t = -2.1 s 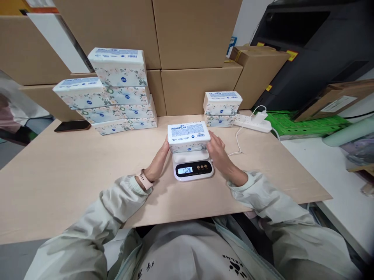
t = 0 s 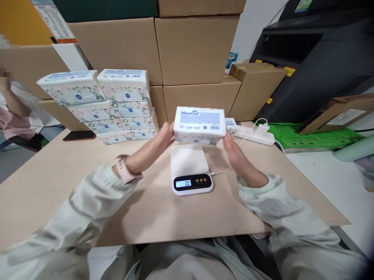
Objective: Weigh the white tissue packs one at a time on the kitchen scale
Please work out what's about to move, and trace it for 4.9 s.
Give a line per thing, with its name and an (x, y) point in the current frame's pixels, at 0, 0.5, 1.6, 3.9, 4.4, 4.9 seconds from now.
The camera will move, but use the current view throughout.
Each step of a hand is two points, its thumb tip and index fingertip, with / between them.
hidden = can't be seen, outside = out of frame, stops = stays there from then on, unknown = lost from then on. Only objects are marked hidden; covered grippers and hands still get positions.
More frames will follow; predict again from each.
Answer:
white floral tissue pack: (199, 125) (190, 152) (190, 152) (113, 150) (114, 146) (114, 146)
white floral tissue pack: (230, 126) (230, 126) (230, 126) (230, 126) (230, 126) (216, 127)
left hand: (175, 120)/(194, 120) (161, 159)/(170, 147) (146, 161)/(161, 150) (94, 148)/(113, 140) (182, 115)/(188, 121) (210, 112)/(215, 117)
right hand: (225, 133)/(214, 119) (218, 151)/(212, 140) (237, 150)/(225, 142) unknown

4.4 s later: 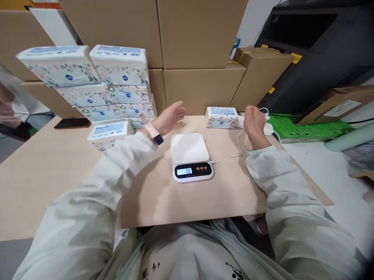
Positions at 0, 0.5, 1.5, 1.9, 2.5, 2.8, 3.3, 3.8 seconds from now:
white floral tissue pack: (221, 117) (217, 116) (191, 140) stops
left hand: (184, 102)/(189, 109) (213, 99)/(217, 106) (141, 143)/(156, 136) (140, 143)/(156, 137) (140, 142)/(158, 137) (141, 142)/(158, 137) (148, 140)/(164, 136) (160, 135)/(174, 133)
right hand: (249, 104)/(241, 110) (233, 105)/(226, 112) (242, 138)/(232, 129) (243, 138)/(231, 130) (245, 139)/(232, 130) (245, 139)/(232, 130) (240, 140)/(223, 134) (224, 140)/(213, 134)

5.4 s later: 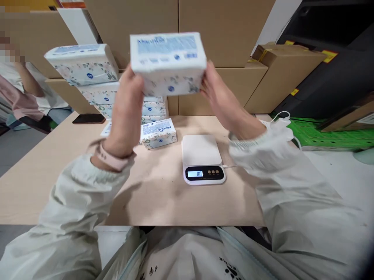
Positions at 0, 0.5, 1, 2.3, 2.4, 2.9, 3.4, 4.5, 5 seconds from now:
white floral tissue pack: (168, 63) (206, 142) (205, 142) (205, 142) (205, 142) (205, 142) (205, 142) (205, 142) (234, 119)
left hand: (150, 75)/(158, 57) (194, 160)/(192, 136) (166, 155)/(169, 139) (167, 154)/(171, 141) unknown
right hand: (204, 66)/(190, 57) (233, 152)/(221, 135) (255, 149)/(249, 136) (251, 149)/(239, 141) (251, 149)/(239, 142) (251, 149)/(239, 142) (252, 149)/(238, 142) (246, 147)/(233, 138) (246, 119)/(247, 110)

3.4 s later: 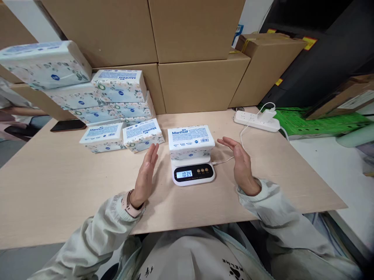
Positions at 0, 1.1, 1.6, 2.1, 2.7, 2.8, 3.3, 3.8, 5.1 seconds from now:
white floral tissue pack: (143, 134) (143, 134) (143, 134) (143, 134) (142, 136) (143, 133) (188, 137) (228, 96) (228, 96)
white floral tissue pack: (191, 142) (191, 142) (218, 115) (224, 114) (228, 115) stops
left hand: (148, 159)/(155, 143) (150, 149)/(163, 140) (205, 101)/(216, 111) (215, 100)/(215, 102) (129, 143)/(133, 142) (129, 142)/(136, 137) (173, 151)/(178, 134) (144, 153)/(155, 143) (145, 153)/(159, 147)
right hand: (236, 145)/(224, 138) (230, 144)/(219, 134) (230, 114)/(231, 105) (227, 110)/(234, 100) (149, 121)/(149, 125) (149, 123)/(148, 126) (214, 146)/(204, 133) (237, 137)/(225, 132) (244, 141)/(223, 141)

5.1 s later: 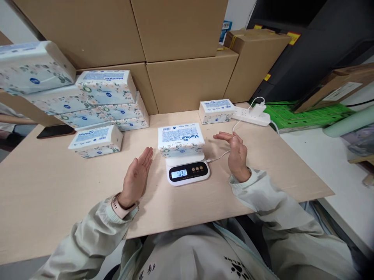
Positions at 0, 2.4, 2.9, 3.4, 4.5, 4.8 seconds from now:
white floral tissue pack: (107, 86) (107, 86) (107, 86) (141, 92) (226, 74) (226, 74)
left hand: (137, 156)/(151, 148) (181, 89)/(181, 89) (75, 85)/(76, 76) (95, 96)/(113, 102) (137, 152)/(146, 139) (140, 154)/(151, 140)
right hand: (234, 138)/(215, 138) (223, 111)/(226, 104) (143, 76)/(141, 84) unknown

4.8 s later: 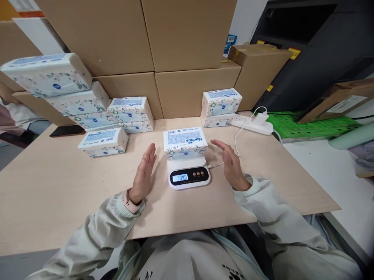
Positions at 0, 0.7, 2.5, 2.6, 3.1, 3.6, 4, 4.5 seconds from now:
white floral tissue pack: (129, 109) (129, 109) (129, 109) (129, 109) (129, 109) (144, 110) (179, 141) (185, 143)
left hand: (144, 156)/(155, 143) (144, 158)/(157, 144) (184, 93)/(184, 90) (138, 100)/(139, 97) (110, 109)/(110, 103) (125, 105)/(134, 106) (159, 149)/(168, 137) (148, 156)/(153, 144)
right hand: (224, 151)/(213, 141) (224, 151)/(211, 143) (254, 85)/(263, 73) (252, 81)/(252, 71) (152, 102)/(154, 106) unknown

